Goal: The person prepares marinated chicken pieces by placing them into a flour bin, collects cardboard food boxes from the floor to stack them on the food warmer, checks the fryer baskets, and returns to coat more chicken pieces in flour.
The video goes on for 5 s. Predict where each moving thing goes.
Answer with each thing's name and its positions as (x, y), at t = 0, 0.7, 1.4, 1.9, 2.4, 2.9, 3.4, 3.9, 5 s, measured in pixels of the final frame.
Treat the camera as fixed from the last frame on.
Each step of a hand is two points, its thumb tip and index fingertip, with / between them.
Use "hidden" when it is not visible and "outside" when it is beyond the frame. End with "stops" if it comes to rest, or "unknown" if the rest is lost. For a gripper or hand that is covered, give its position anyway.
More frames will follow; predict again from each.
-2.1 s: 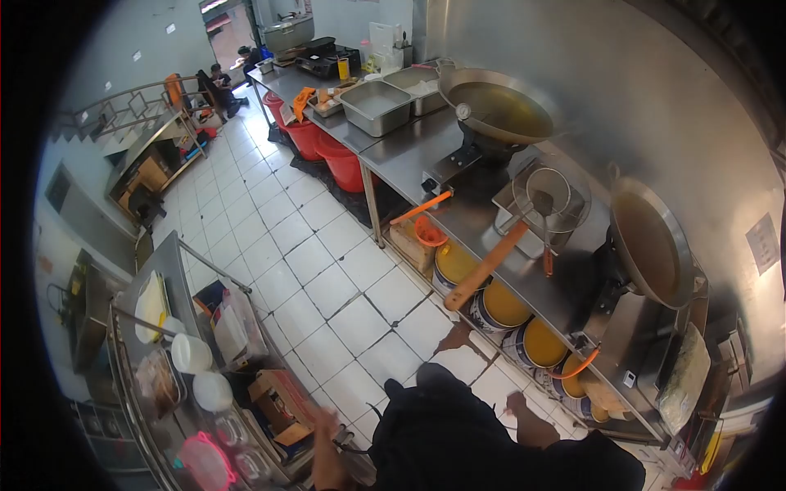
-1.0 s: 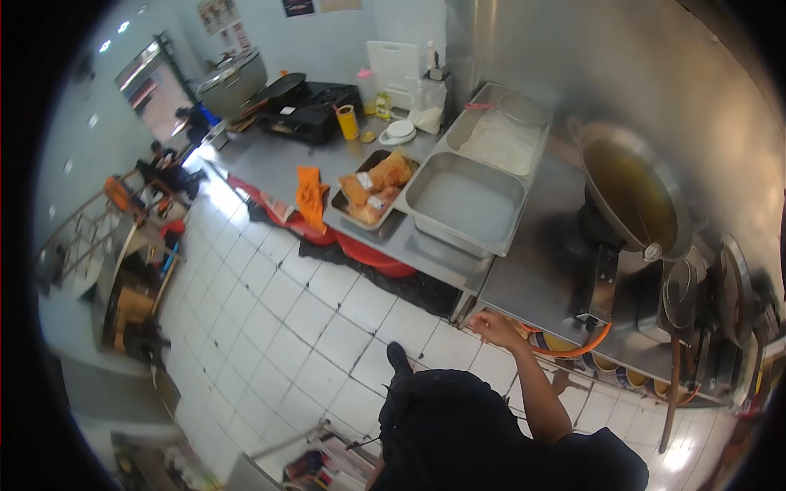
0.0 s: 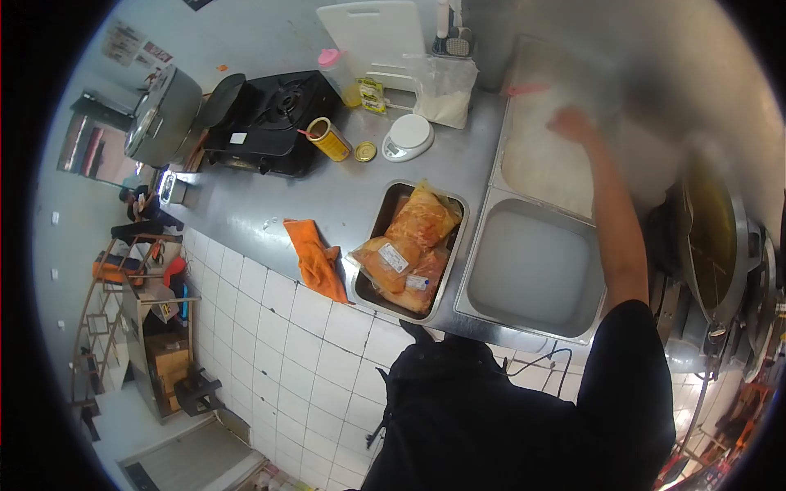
plastic bag of marinated chicken: (407, 237) (407, 237) (407, 237) (407, 237) (407, 237) (407, 237) (407, 237) (407, 237) (391, 237)
left hand: (391, 417)/(396, 418) (558, 235)/(556, 205) (608, 284)/(622, 267) (575, 226)/(575, 217) (572, 199)/(567, 195) (571, 191)/(567, 191) (597, 206)/(587, 200) (522, 217)/(521, 214) (359, 210)/(354, 207)
right hand: (550, 128)/(556, 119) (600, 183)/(612, 175) (603, 234)/(594, 225) (612, 217)/(594, 199) (602, 140)/(578, 143) (598, 138)/(585, 136) (617, 156)/(597, 144) (566, 145)/(564, 139) (398, 254)/(412, 226)

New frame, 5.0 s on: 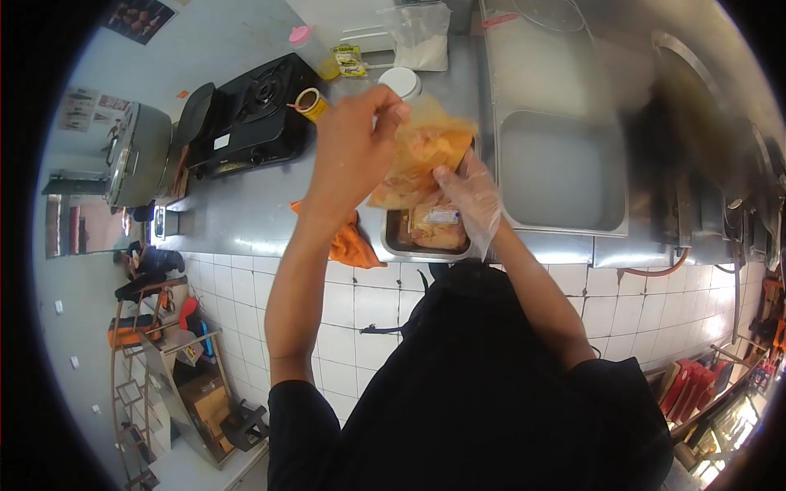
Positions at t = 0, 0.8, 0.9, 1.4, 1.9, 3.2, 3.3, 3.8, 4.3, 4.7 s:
plastic bag of marinated chicken: (424, 152) (417, 145) (421, 145) (414, 156) (412, 136) (400, 114) (401, 109) (414, 90) stops
clear plastic flour bag: (419, 39) (419, 39) (419, 39) (419, 39) (419, 39) (419, 39) (419, 39) (419, 39) outside (567, 6)
left hand: (400, 107)/(391, 111) (391, 128)/(389, 131) (406, 134)/(403, 137) (405, 133)/(411, 130) (405, 144)/(400, 125) (363, 81)/(378, 83) (360, 79)/(376, 83) (385, 24)/(379, 16) outside outside
right hand: (437, 165)/(440, 140) (427, 147)/(445, 127) (420, 145)/(436, 129) (430, 150)/(434, 154) (416, 131)/(418, 132) (428, 139)/(433, 117) (440, 144)/(446, 124) (496, 164)/(496, 150) (506, 163)/(509, 148) (537, 64)/(571, 42)

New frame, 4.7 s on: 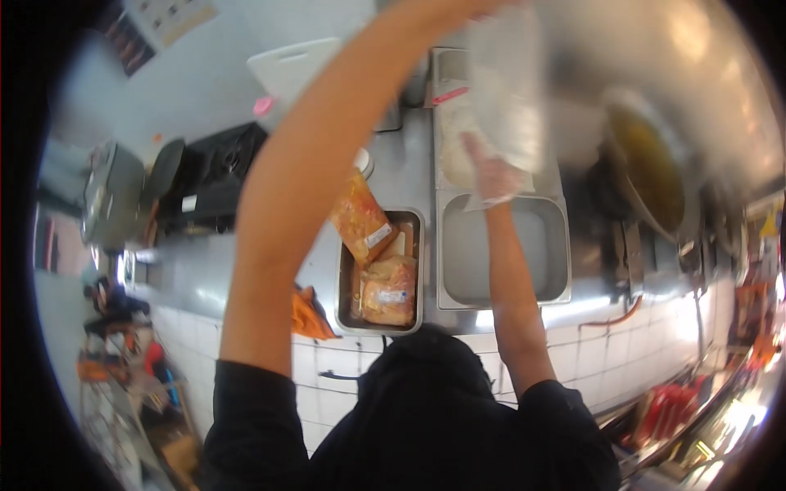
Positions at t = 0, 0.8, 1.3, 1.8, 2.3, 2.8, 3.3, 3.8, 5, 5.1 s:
clear plastic flour bag: (507, 92) (513, 103) (528, 100) (510, 115) (501, 103) (504, 94) (510, 91) (508, 88) (510, 119) (511, 117)
left hand: outside/(510, 8) (478, 113)/(471, 85) (510, 89)/(489, 90) (502, 95)/(489, 112) (489, 111)/(477, 101) (481, 110)/(476, 108) (488, 102)/(480, 107) (487, 99)/(481, 100) (467, 72)/(467, 71) (464, 73)/(464, 72)
right hand: (476, 152)/(511, 126) (529, 106)/(537, 89) (539, 93)/(551, 81) (530, 103)/(534, 105) (529, 72)/(528, 71) (543, 68)/(539, 68) (549, 71)/(540, 61) (547, 71)/(545, 66) (568, 147)/(566, 146) (566, 144)/(565, 143)

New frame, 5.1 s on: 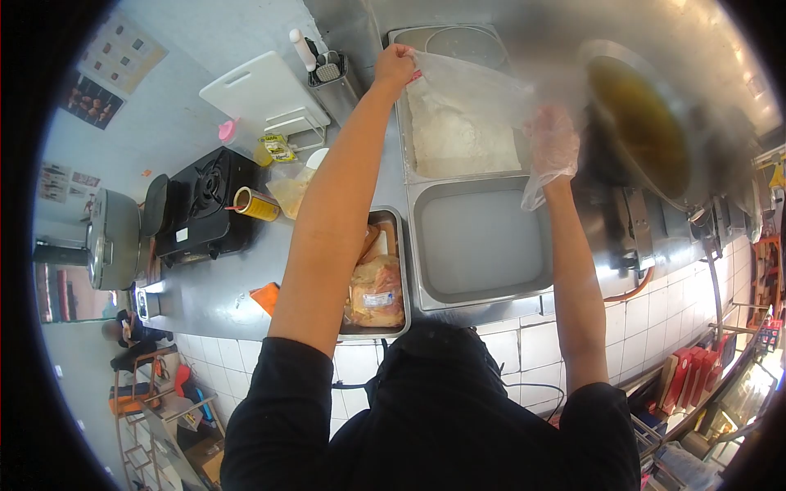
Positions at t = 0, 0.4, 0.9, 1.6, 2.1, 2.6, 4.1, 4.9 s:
clear plastic flour bag: (474, 92) (465, 98) (464, 103) (470, 98) (457, 94) (455, 101) (467, 111) (272, 302)
left hand: (412, 54)/(413, 53) (408, 104)/(406, 101) (420, 134)/(416, 130) (416, 144)/(413, 140) (418, 146)/(413, 144) (414, 145)/(409, 143) (427, 119)/(398, 114) (264, 321)/(252, 311)
right hand: (535, 114)/(534, 112) (526, 65)/(521, 62) (487, 48)/(482, 42) (516, 61)/(508, 49) (519, 70)/(510, 54) (517, 68)/(509, 51) (546, 119)/(549, 109) (348, 282)/(350, 278)

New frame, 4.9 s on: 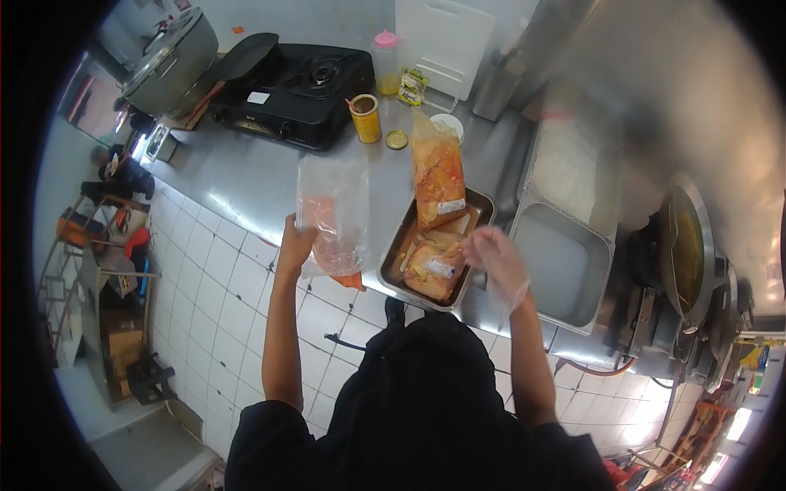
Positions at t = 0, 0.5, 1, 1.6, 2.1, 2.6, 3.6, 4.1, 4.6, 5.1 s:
plastic bag of marinated chicken: (438, 176) (439, 177) (447, 199) (458, 210) (473, 218) (470, 213) (476, 215) (471, 212) (479, 213) (473, 214)
clear plastic flour bag: (334, 214) (317, 212) (338, 217) stops
left hand: (317, 227)/(306, 211) (355, 241)/(350, 228) (421, 195)/(415, 180) (445, 215)/(445, 210) (482, 246)/(482, 237) (469, 215)/(477, 204) (511, 207)/(500, 222) (488, 186)/(477, 199) (508, 192)/(492, 215) (511, 186)/(485, 205)
right hand: (475, 236)/(470, 234) (446, 132)/(444, 136) (474, 185)/(471, 184) (467, 228)/(487, 204) (473, 228)/(472, 221) (489, 227)/(487, 222) (487, 228)/(477, 227) (487, 233)/(483, 224) (487, 230)/(473, 227) (488, 228)/(476, 227)

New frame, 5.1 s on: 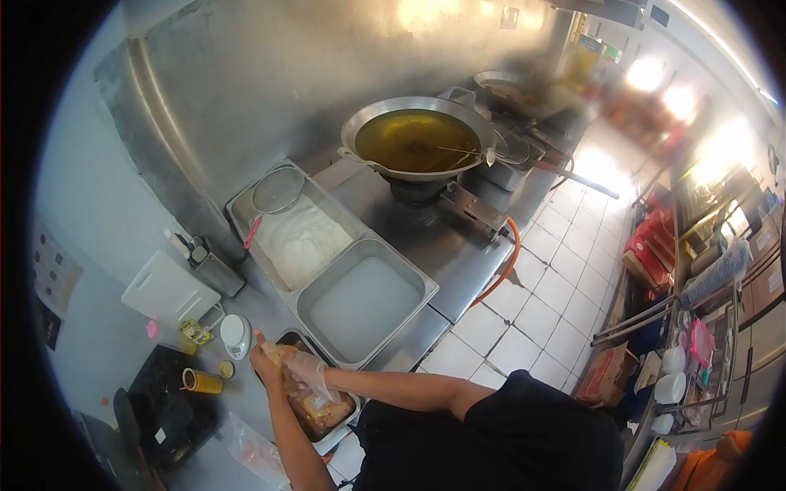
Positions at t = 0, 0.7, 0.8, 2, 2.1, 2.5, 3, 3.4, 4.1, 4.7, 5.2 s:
plastic bag of marinated chicken: (279, 360) (272, 363) (283, 354) (279, 363) (275, 367) (256, 376) (263, 375) (268, 375) (280, 372) (279, 367) (282, 374)
left hand: (256, 330)/(270, 351) (245, 343)/(258, 361) (258, 347)/(271, 360) (263, 354)/(258, 351) (259, 363)/(256, 361) (244, 383)/(245, 382) (208, 383)/(213, 382) (261, 382)/(259, 372) (258, 351)/(278, 363) (256, 344)/(271, 362) (258, 348)/(274, 370)
right hand: (283, 360)/(281, 367) (272, 362)/(277, 374) (278, 357)/(284, 368) (281, 362)/(275, 360) (277, 364)/(273, 362) (264, 384)/(262, 378) (264, 369)/(262, 361) (275, 378)/(268, 367) (275, 366)/(278, 372) (272, 360)/(275, 367) (281, 373)/(285, 371)

